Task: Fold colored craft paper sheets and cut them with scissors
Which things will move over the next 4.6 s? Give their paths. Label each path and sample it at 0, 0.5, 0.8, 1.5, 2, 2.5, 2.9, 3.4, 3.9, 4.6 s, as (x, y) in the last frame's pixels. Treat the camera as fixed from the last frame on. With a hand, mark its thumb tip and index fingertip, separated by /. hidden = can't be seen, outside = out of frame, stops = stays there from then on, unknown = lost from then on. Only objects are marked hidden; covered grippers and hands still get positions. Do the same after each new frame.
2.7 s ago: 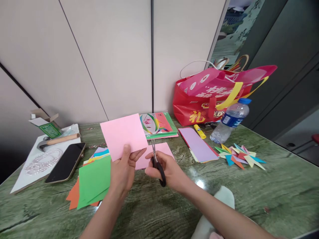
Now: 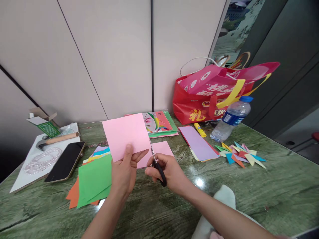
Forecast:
black-handled scissors: (156, 163) (158, 162) (158, 162) (160, 162) (161, 160) (162, 160) (164, 160) (164, 152) (166, 151) (158, 162)
pink paper sheet: (126, 137) (132, 138) (132, 138) (137, 139) (138, 139) (139, 140) (141, 140) (137, 143) (141, 150) (132, 147)
left hand: (130, 143)/(129, 135) (139, 145)/(139, 141) (138, 145)/(139, 140) (141, 146)/(140, 140) (141, 147)/(140, 139) (143, 147)/(142, 142) (145, 149)/(141, 139) (139, 146)/(135, 137) (129, 145)/(135, 144) (126, 143)/(127, 142)
right hand: (145, 172)/(148, 167) (146, 173)/(151, 163) (146, 171)/(152, 165) (147, 171)/(153, 155) (148, 167)/(154, 159) (148, 166)/(155, 158) (150, 164)/(157, 156) (152, 159)/(158, 151) (156, 160)/(161, 151) (150, 176)/(152, 164)

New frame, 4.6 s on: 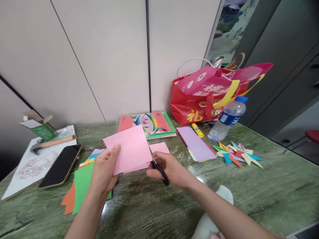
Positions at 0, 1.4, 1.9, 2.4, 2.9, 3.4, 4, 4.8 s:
black-handled scissors: (156, 164) (164, 168) (165, 168) (164, 166) (175, 148) (176, 150) (185, 153) (185, 153)
pink paper sheet: (129, 149) (138, 152) (138, 152) (138, 152) (140, 154) (143, 161) (147, 166) (149, 159)
left hand: (122, 146)/(124, 145) (130, 147)/(132, 147) (130, 148)/(132, 147) (130, 148)/(132, 148) (133, 150)/(135, 149) (138, 153)/(139, 157) (144, 160)/(143, 162) (138, 153)/(139, 156)
right hand: (147, 179)/(150, 166) (146, 175)/(151, 160) (147, 176)/(149, 160) (147, 170)/(154, 163) (176, 153)/(178, 148) (179, 153)/(180, 151) (157, 150)/(157, 149) (159, 148)/(159, 151)

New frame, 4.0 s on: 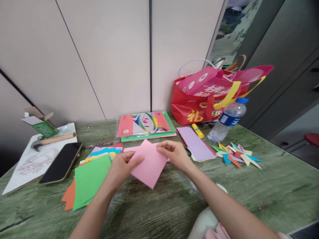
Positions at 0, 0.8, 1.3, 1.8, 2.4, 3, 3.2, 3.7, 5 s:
pink paper sheet: (148, 163) (150, 157) (110, 139) (97, 167) stops
pink paper sheet: (131, 150) (131, 150) (131, 150) (131, 150) (142, 143) (138, 136) (140, 138) (140, 162) (145, 166)
left hand: (145, 158)/(144, 160) (138, 151)/(140, 154) (105, 150)/(102, 150) unknown
right hand: (158, 149)/(157, 148) (160, 147)/(159, 150) (156, 156)/(153, 148) (155, 162)/(152, 158) (163, 147)/(159, 146) (154, 158)/(149, 160) (154, 161)/(148, 164) (146, 174)/(145, 170) (153, 153)/(157, 142)

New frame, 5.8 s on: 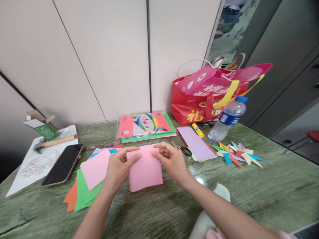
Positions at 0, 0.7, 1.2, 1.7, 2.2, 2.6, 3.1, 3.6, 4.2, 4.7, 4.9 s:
pink paper sheet: (145, 169) (144, 169) (144, 169) (144, 170) (142, 169) (139, 168) (140, 167) (140, 167) (139, 161) stops
left hand: (141, 155)/(139, 151) (140, 155)/(138, 151) (140, 155)/(138, 151) (140, 155)/(138, 151) (137, 153)/(134, 149) (135, 153)/(132, 149) (135, 152)/(131, 149) (135, 152)/(132, 148) (140, 156)/(140, 152) stops
right hand: (153, 154)/(154, 148) (153, 154)/(154, 148) (154, 153)/(154, 148) (154, 153)/(155, 151) (152, 160)/(154, 158) (151, 166)/(154, 164) (150, 166)/(153, 163) (150, 166)/(153, 164) (151, 163)/(155, 159) (151, 163)/(154, 161) (151, 166)/(154, 161)

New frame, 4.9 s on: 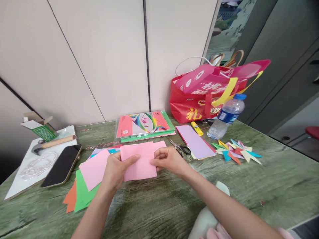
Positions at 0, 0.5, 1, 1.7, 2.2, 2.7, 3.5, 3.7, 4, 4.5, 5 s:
pink paper sheet: (139, 161) (140, 163) (140, 163) (141, 164) (141, 163) (142, 160) (143, 159) (143, 159) (145, 157) (144, 163) (142, 164)
left hand: (139, 156)/(138, 152) (141, 156)/(140, 153) (141, 156)/(139, 153) (139, 153)/(139, 153) (139, 154)/(139, 154) (144, 159)/(143, 157) (143, 158)/(143, 156) (142, 157)/(143, 156) (138, 156)/(136, 161) (137, 156)/(139, 154) (134, 154)/(135, 153)
right hand: (150, 165)/(153, 160) (152, 156)/(152, 157) (151, 158)/(153, 158) (150, 161)/(156, 163) (150, 161)/(156, 161) (151, 159)/(157, 159) (152, 158)/(157, 159) (152, 159)/(157, 159) (154, 157)/(159, 156) (153, 162)/(159, 160) (152, 163)/(157, 161)

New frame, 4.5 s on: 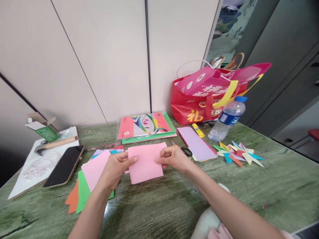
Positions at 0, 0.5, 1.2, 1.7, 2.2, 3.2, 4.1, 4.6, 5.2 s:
pink paper sheet: (146, 164) (144, 165) (142, 168) (147, 154) (149, 150) (155, 172) (146, 165) (125, 169) (102, 173)
pink paper sheet: (162, 146) (162, 146) (162, 146) (162, 146) (162, 146) (162, 146) (162, 146) (162, 146) (144, 158)
left hand: (139, 157)/(141, 155) (136, 155)/(137, 154) (131, 150)/(129, 157) (140, 156)/(139, 165) (141, 156)/(144, 158) (148, 164)/(142, 176) (137, 161)/(134, 170) unknown
right hand: (155, 163)/(160, 161) (154, 164)/(159, 162) (153, 166)/(158, 164) (157, 155)/(161, 156) (159, 153)/(163, 152) (158, 151)/(156, 140) (165, 148)/(163, 149) (156, 168)/(151, 154) (157, 157)/(154, 160)

